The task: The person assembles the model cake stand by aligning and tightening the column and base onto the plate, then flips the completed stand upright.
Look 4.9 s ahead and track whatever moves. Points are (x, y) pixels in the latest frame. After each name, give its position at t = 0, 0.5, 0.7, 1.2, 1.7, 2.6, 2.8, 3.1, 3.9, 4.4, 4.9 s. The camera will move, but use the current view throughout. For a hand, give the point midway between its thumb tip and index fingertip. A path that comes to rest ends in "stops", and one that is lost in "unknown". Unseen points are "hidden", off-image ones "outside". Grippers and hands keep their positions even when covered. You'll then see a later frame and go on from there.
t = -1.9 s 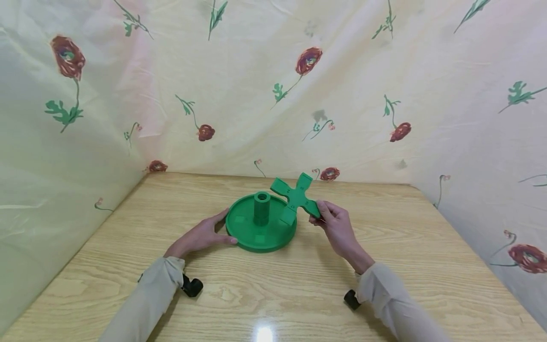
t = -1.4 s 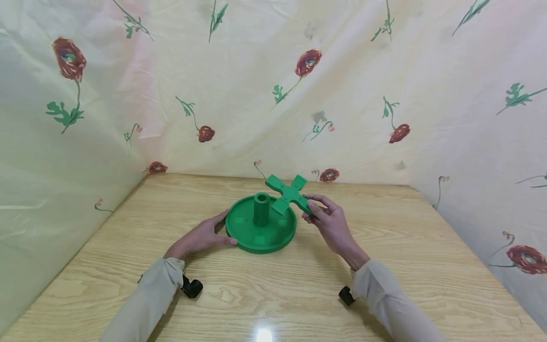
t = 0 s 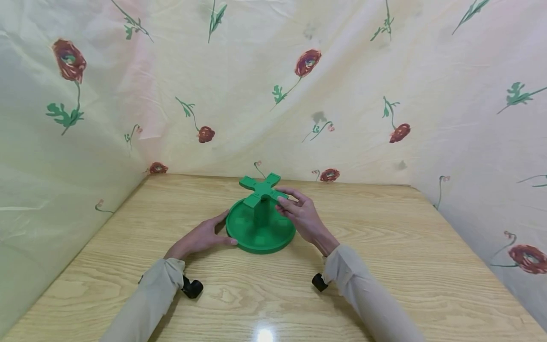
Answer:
right hand: (287, 195) (285, 199) (285, 200) (286, 204) (283, 209) (293, 193) (291, 194) (291, 200) (285, 210) (279, 212) (293, 197)

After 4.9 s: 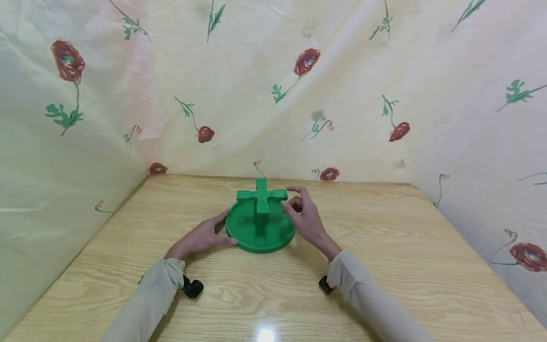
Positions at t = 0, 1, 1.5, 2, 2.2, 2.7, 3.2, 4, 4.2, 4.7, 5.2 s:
right hand: (293, 196) (292, 200) (290, 207) (287, 210) (284, 211) (292, 202) (292, 193) (292, 200) (292, 203) (290, 206) (289, 207)

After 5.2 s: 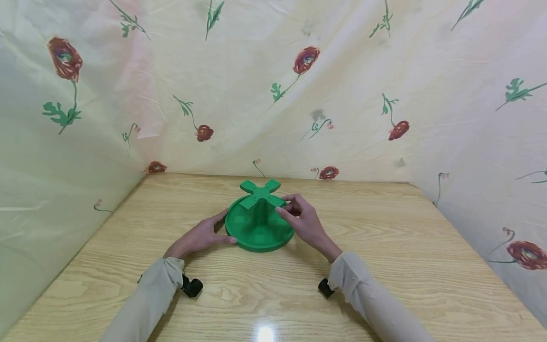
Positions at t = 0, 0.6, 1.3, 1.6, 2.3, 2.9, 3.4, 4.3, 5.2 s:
green cross-shaped base: (261, 192) (261, 192) (261, 192) (261, 192) (261, 192) (264, 184) (271, 166) hidden hidden
green round plate with column: (261, 222) (261, 222) (261, 222) (261, 222) (261, 222) (263, 220) (270, 197) (278, 211) (279, 213)
right hand: (289, 205) (289, 204) (307, 216) (302, 222) (298, 223) (300, 220) (312, 199) (324, 201) (325, 208)

